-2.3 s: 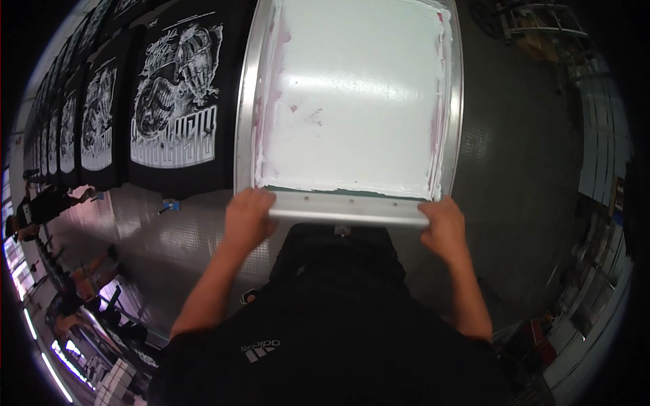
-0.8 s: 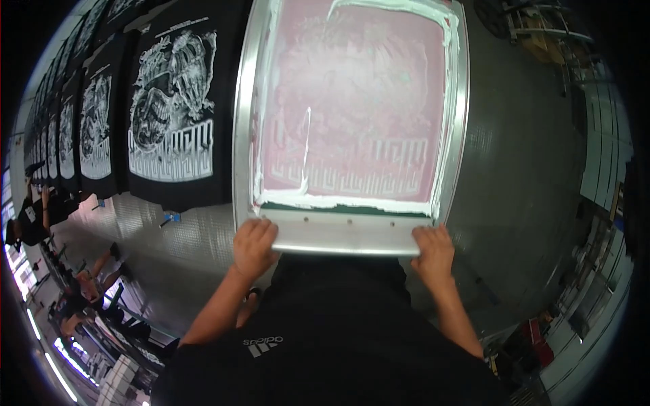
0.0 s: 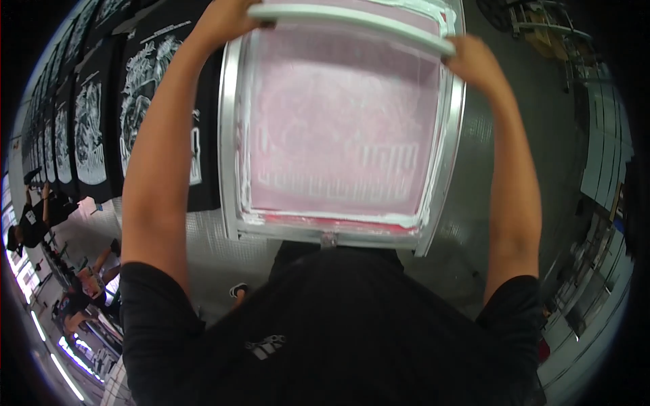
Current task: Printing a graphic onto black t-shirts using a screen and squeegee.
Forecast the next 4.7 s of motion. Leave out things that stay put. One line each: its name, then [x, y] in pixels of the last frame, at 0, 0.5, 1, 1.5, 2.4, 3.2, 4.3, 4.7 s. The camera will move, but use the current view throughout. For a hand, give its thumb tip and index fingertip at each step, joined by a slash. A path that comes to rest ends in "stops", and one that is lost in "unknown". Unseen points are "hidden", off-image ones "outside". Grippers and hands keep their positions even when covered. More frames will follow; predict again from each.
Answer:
aluminum squeegee with green blade: [353, 24] [334, 226] [352, 34] outside outside [328, 232] [354, 5] [334, 191]
aluminum-framed printing screen: [341, 117] [341, 117] [341, 117] [341, 117] [343, 97] [348, 91] [346, 99] [346, 99]
left hand: [270, 26]/[260, 12] [255, 234]/[258, 218] [269, 38]/[268, 22] [259, 7]/outside [328, 257]/[331, 261] [334, 247]/[330, 247] [268, 19]/[272, 1] [242, 196]/[242, 183]
right hand: [449, 57]/[442, 42] [418, 247]/[411, 228] [442, 67]/[433, 48] [458, 5]/outside outside [369, 247]/[359, 237] [439, 31]/[432, 22] [432, 211]/[428, 194]

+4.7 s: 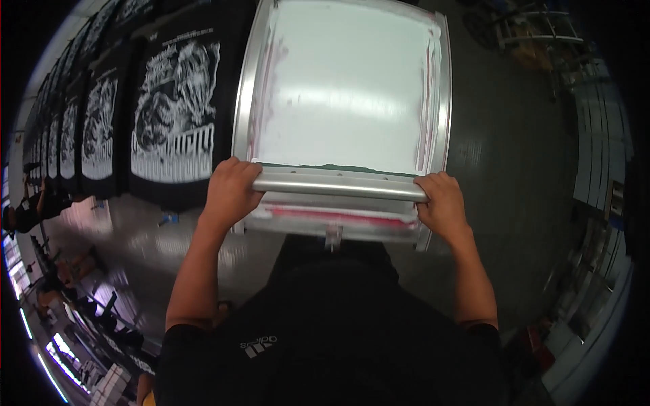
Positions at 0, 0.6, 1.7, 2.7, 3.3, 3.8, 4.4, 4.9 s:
aluminum squeegee with green blade: [339, 182] [336, 234] [338, 222] [361, 15] [338, 221] [350, 86] outside [345, 6]
left hand: [256, 187]/[257, 174] [263, 241]/[269, 225] [261, 228]/[264, 209] [300, 16]/[295, 6] [262, 228]/[266, 214] [275, 88]/[279, 71] [289, 20]/[278, 8] [336, 261]/[322, 271]
right hand: [424, 201]/[419, 184] [406, 255]/[402, 236] [418, 237]/[411, 222] [432, 40]/[424, 31] [419, 236]/[409, 217] [429, 116]/[422, 99] [435, 20]/[425, 10] [388, 8]/[375, 1]

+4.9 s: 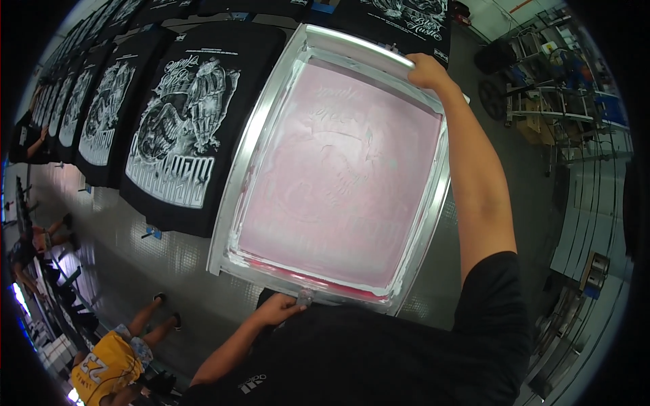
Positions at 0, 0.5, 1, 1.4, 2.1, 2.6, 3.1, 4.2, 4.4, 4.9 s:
aluminum squeegee with green blade: [374, 61] [323, 247] [312, 277] [323, 246] [427, 254] [486, 171] [497, 71] [445, 23] [447, 34] [440, 38]
aluminum-framed printing screen: [340, 171] [347, 163] [343, 162] [345, 168] [437, 158] [447, 82] [437, 20] [417, 33] [425, 61] [428, 64]
left hand: [304, 308]/[289, 315] [311, 296]/[305, 301] [302, 297]/[289, 297] [203, 202]/[202, 201] [300, 264]/[311, 264] [353, 227]/[357, 225] [452, 148]/[451, 156] [497, 96]/[486, 100] [502, 98]/[494, 102] [496, 97]/[489, 101]
right hand: [414, 75]/[405, 62] [358, 263]/[348, 247] [364, 301]/[369, 289] [387, 274]/[393, 265] [491, 265]/[497, 255] [526, 156]/[523, 146] [508, 51]/[500, 45] outside outside outside

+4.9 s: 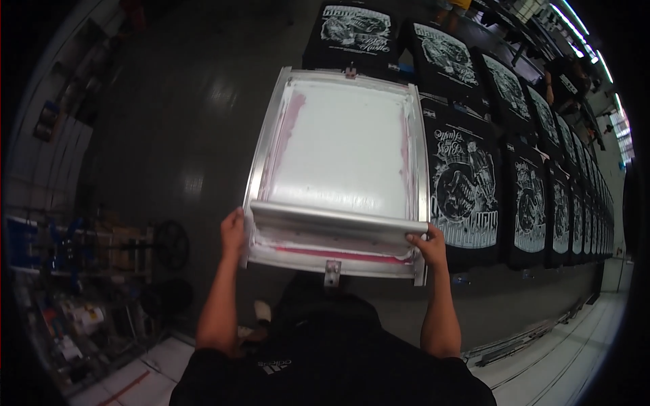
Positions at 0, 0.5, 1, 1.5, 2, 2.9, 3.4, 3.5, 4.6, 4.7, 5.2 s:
aluminum squeegee with green blade: [338, 224] [334, 217] [333, 219] [332, 218] [327, 226] [337, 74] [340, 110] [338, 113] [320, 268] [322, 267] [326, 260]
aluminum-framed printing screen: [340, 167] [334, 169] [333, 167] [333, 164] [332, 154] [338, 165] stops
left hand: [240, 209]/[243, 211] [241, 199]/[245, 200] [240, 203]/[243, 203] [240, 201]/[244, 202] [264, 215]/[272, 204] [322, 285]/[318, 289] [321, 283]/[321, 287] [321, 282]/[321, 286] [296, 300]/[298, 297] [296, 299]/[298, 297] [261, 293]/[259, 295]
right hand: [408, 239]/[411, 229] [403, 230]/[406, 221] [402, 233]/[406, 223] [399, 232]/[403, 223] [396, 250]/[391, 237] [387, 82]/[388, 74] [390, 121]/[388, 110] [394, 124]/[393, 113] [315, 271]/[315, 268] [314, 269]/[315, 266] [330, 261]/[320, 261]

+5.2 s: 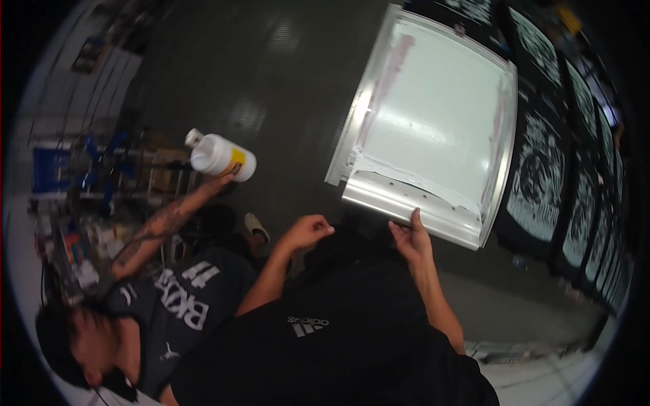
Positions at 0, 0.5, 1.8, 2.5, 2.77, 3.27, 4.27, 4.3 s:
white ink jar with yellow label: [224, 158] [228, 178] [471, 68] [414, 12] [398, 8] [386, 16] [382, 17] [379, 16]
ink-coated spatula: [194, 139] [194, 139] [451, 106] [446, 97] [452, 82] [459, 51] [414, 66] [417, 66]
left hand: [335, 232]/[330, 234] [244, 166]/[204, 175] [419, 109]/[445, 73] [410, 48]/[399, 4] [397, 42]/[381, 2] [374, 62]/[349, 28] [360, 76]/[332, 41] [359, 75]/[330, 41]
right hand: [417, 209]/[404, 208] [433, 246]/[425, 235] [514, 103]/[514, 89] [483, 83]/[473, 90] [495, 84]/[485, 90] [488, 59]/[487, 54] [434, 86]/[435, 72] [437, 90]/[438, 73]

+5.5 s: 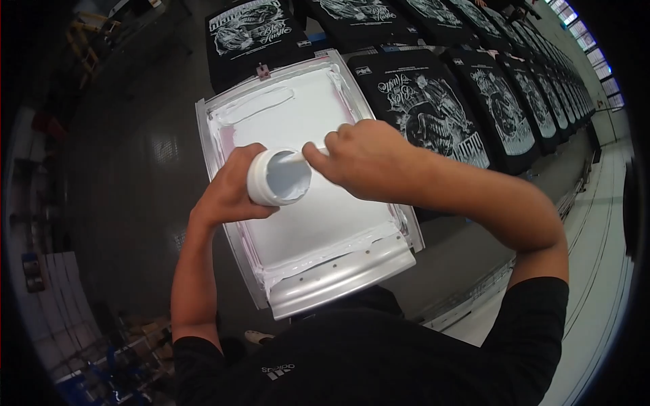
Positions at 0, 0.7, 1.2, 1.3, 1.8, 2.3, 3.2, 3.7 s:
white ink jar with yellow label: [276, 178] [228, 149] [202, 150] [200, 159] [191, 183] [189, 193] [228, 227] [183, 339]
ink-coated spatula: [303, 156] [304, 157] [292, 94] [300, 83] [336, 100] [249, 133] [262, 218] [142, 323]
left hand: [270, 210]/[269, 152] [247, 163]/[205, 136] [223, 162]/[183, 148] [220, 172]/[180, 159] [213, 194]/[172, 181] [210, 203]/[168, 191] [245, 237]/[206, 209] [197, 334]/[188, 318]
right hand: [340, 163]/[317, 149] [339, 152]/[327, 160] [346, 99]/[338, 100] [340, 95]/[337, 87] [347, 129]/[350, 114] [261, 165]/[264, 147] [305, 220]/[284, 204] [401, 293]/[396, 288]

